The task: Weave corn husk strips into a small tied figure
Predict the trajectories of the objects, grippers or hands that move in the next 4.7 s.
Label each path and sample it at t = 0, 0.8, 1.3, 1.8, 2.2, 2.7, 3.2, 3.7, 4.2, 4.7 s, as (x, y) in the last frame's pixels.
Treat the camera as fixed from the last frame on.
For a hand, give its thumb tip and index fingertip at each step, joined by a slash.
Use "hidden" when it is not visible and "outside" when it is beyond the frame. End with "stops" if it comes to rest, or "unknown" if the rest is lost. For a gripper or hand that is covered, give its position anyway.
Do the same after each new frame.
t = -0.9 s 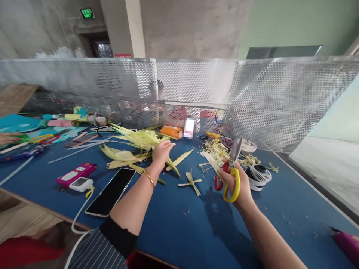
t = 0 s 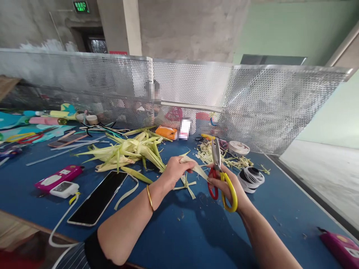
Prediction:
red and yellow scissors: (219, 175) (218, 187) stops
wide pale corn husk strip: (196, 168) (197, 178) (201, 191) (198, 193) (196, 190) (189, 170) (177, 157) (179, 164) (195, 164) (196, 166)
thin corn husk strip: hidden hidden hidden hidden hidden (210, 216) (248, 217) (232, 158) hidden hidden
left hand: (196, 163)/(196, 163) (200, 171)/(197, 176) (208, 186)/(205, 188) (208, 174)/(206, 182) (203, 168)/(201, 176) (190, 157)/(193, 162) (178, 149)/(178, 152) (179, 147)/(177, 150) (189, 155)/(187, 157) (194, 160)/(192, 161)
right hand: (207, 177)/(209, 168) (221, 190)/(222, 184) (211, 172)/(213, 175) (208, 174)/(210, 179) (209, 178)/(209, 183) (236, 236)/(234, 234) (232, 183)/(225, 191) (239, 153)/(243, 156) (212, 151)/(208, 158) (202, 168)/(208, 179)

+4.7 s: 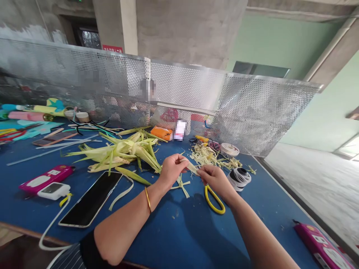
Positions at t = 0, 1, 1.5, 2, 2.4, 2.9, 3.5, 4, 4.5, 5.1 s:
red and yellow scissors: (209, 192) (209, 192) (212, 187) (223, 175) (225, 181) (216, 181) (208, 190) (212, 186) (213, 177) (217, 177)
wide pale corn husk strip: (191, 167) (195, 167) (189, 160) (187, 158) (185, 155) (186, 155) (186, 163) (174, 156) (164, 171) (165, 176)
left hand: (190, 161)/(188, 162) (192, 167)/(192, 174) (186, 162)/(187, 167) (184, 159)/(186, 164) (182, 158)/(184, 161) (183, 157)/(185, 161) (188, 163)/(189, 168) (179, 151)/(179, 159) (172, 158)/(173, 165) (174, 161)/(176, 167)
right hand: (197, 169)/(201, 179) (217, 176)/(216, 179) (217, 193)/(213, 186) (222, 173)/(215, 171) (219, 173)/(212, 173) (203, 182)/(204, 173) (196, 187)/(195, 185) (206, 181)/(208, 178) (210, 173)/(209, 171) (214, 172)/(212, 170)

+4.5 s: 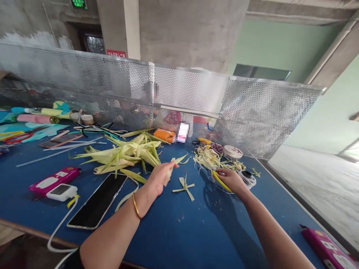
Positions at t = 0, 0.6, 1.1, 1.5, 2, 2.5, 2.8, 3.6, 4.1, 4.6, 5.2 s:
red and yellow scissors: (218, 179) (221, 179) (239, 173) (224, 164) (210, 170) (211, 175) stops
wide pale corn husk strip: (169, 173) (170, 177) (174, 178) (175, 179) (178, 181) (188, 187) (192, 180) (193, 176) stops
left hand: (177, 160)/(177, 167) (179, 163)/(180, 169) (182, 165)/(184, 171) (184, 165)/(184, 172) (186, 168)/(186, 175) (195, 176)/(193, 180) (195, 173)/(191, 182) (198, 179)/(194, 184) (199, 181)/(196, 185) (201, 184)/(197, 184) (200, 186)/(197, 185)
right hand: (214, 174)/(213, 173) (218, 174)/(216, 172) (236, 175)/(232, 175) (220, 164)/(218, 162) (213, 170)/(214, 169) (187, 188)/(189, 195) (192, 185)/(195, 189) (198, 188)/(194, 188) (199, 185)/(199, 190) (200, 183)/(203, 183) (200, 183)/(204, 185)

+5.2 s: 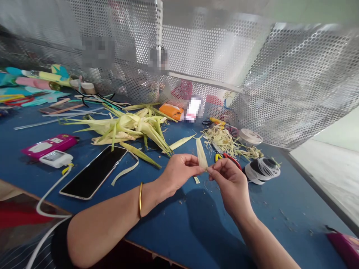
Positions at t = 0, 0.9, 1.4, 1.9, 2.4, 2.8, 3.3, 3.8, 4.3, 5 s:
right hand: (208, 167)/(213, 170) (209, 168)/(206, 173) (207, 166)/(211, 164) (208, 166)/(213, 163) (210, 168)/(204, 173) (208, 170)/(203, 171) (208, 170)/(206, 173) (209, 168)/(207, 173) (207, 168)/(206, 172) (209, 168)/(212, 163)

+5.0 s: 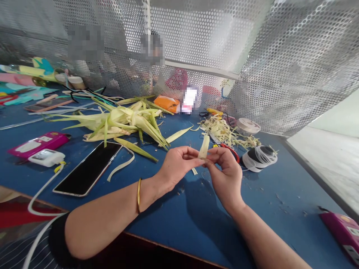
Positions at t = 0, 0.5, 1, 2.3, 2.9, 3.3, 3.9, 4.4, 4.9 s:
right hand: (205, 159)/(209, 154) (204, 157)/(209, 154) (206, 159)/(200, 161) (205, 159)/(202, 162) (205, 158)/(204, 160) (204, 157)/(210, 156) (206, 157)/(204, 160) (205, 158)/(202, 162) (204, 157)/(208, 153)

